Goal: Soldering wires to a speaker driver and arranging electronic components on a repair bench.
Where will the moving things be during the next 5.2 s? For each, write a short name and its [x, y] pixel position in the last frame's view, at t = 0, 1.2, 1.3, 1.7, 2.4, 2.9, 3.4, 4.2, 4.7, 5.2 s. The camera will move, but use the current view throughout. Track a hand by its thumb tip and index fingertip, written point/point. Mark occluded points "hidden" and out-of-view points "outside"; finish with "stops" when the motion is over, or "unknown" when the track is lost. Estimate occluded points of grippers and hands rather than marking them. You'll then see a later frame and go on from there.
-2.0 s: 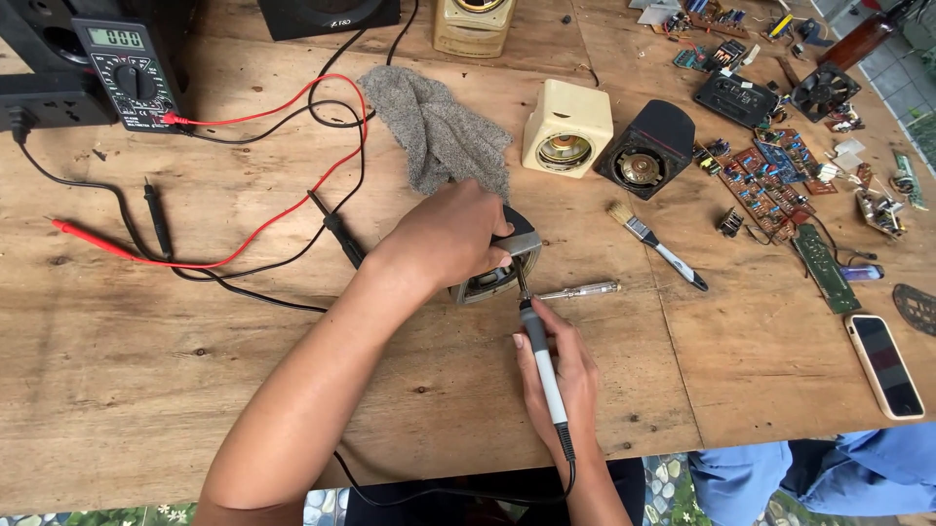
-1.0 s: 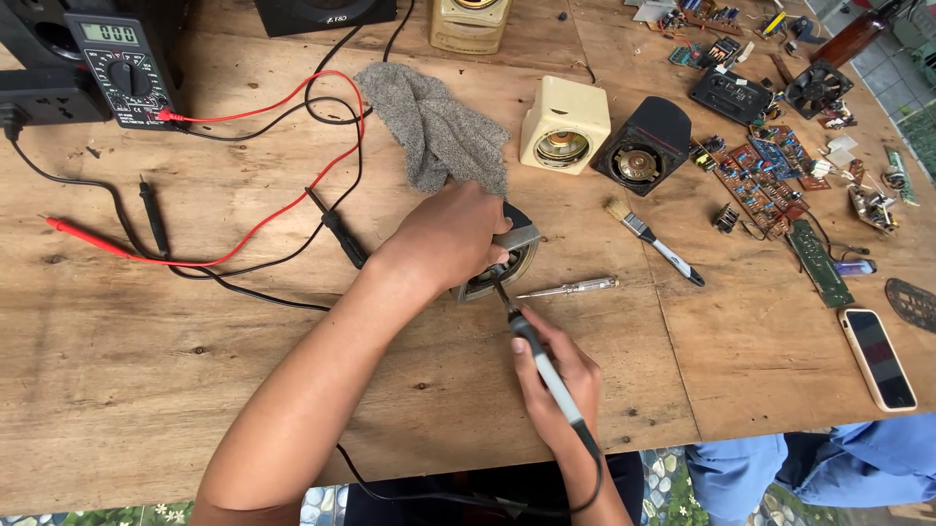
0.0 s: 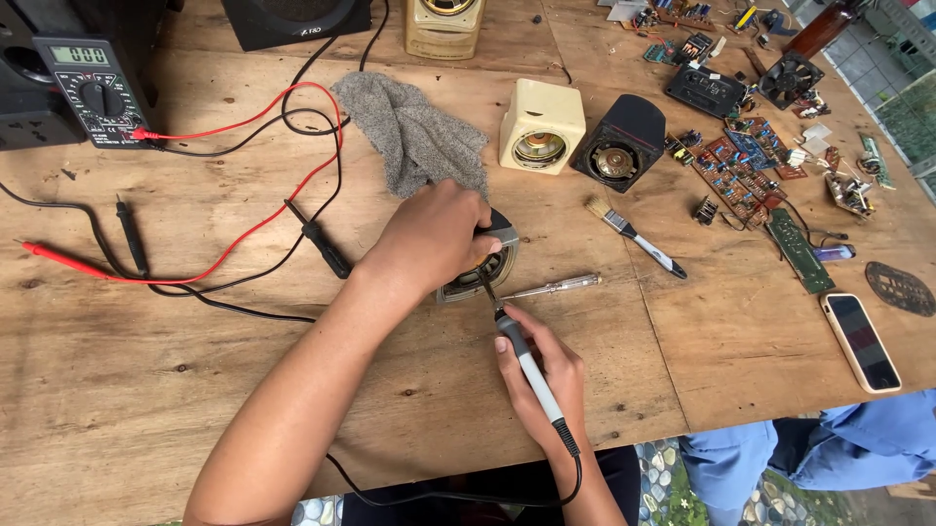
grey and white soldering iron: [524, 352] [518, 350] [520, 349] [530, 366] [568, 379] [567, 380] [556, 385] [579, 416] [559, 397] [521, 365]
silver and black speaker: [477, 254] [478, 254] [480, 254] [466, 244] [434, 247] [403, 152] [403, 161] stops
small cream cube speaker: [541, 127] [541, 127] [541, 127] [541, 127] [541, 127] [541, 127] [548, 131] [538, 157] [465, 248] [472, 249]
left hand: [495, 247]/[485, 227] [497, 256]/[484, 233] [496, 261]/[496, 226] [460, 275]/[479, 215] [480, 285]/[446, 212] [455, 147]/[407, 129] [560, 169]/[575, 75] [580, 188]/[552, 91] [501, 282]/[465, 192] [504, 241]/[471, 210]
right hand: [498, 342]/[505, 309] [493, 344]/[498, 309] [493, 341]/[508, 305] [507, 351]/[517, 330] [547, 361]/[562, 336] [549, 368]/[559, 341] [533, 372]/[544, 346] [560, 409]/[569, 379] [536, 382]/[538, 362] [497, 354]/[506, 329]

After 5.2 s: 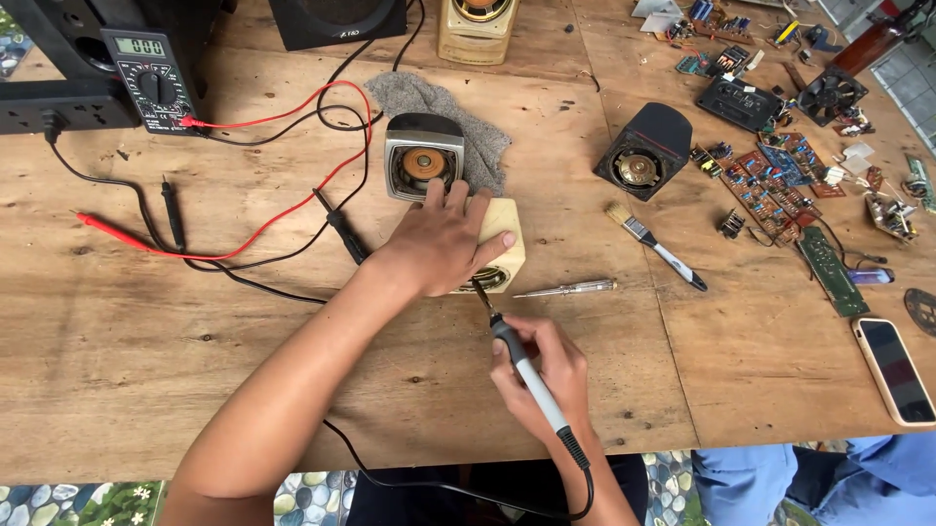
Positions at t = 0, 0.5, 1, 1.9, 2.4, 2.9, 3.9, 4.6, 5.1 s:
grey and white soldering iron: [522, 361] [526, 351] [526, 356] [517, 348] [507, 349] [522, 345] [512, 343] [524, 345] [512, 346]
right hand: [499, 348]/[509, 324] [511, 330]/[517, 311] [504, 334]/[518, 316] [498, 327]/[505, 310] [487, 328]/[492, 310] [506, 324]/[513, 308] [488, 331]/[502, 306] [500, 330]/[515, 307] [487, 333]/[501, 307]

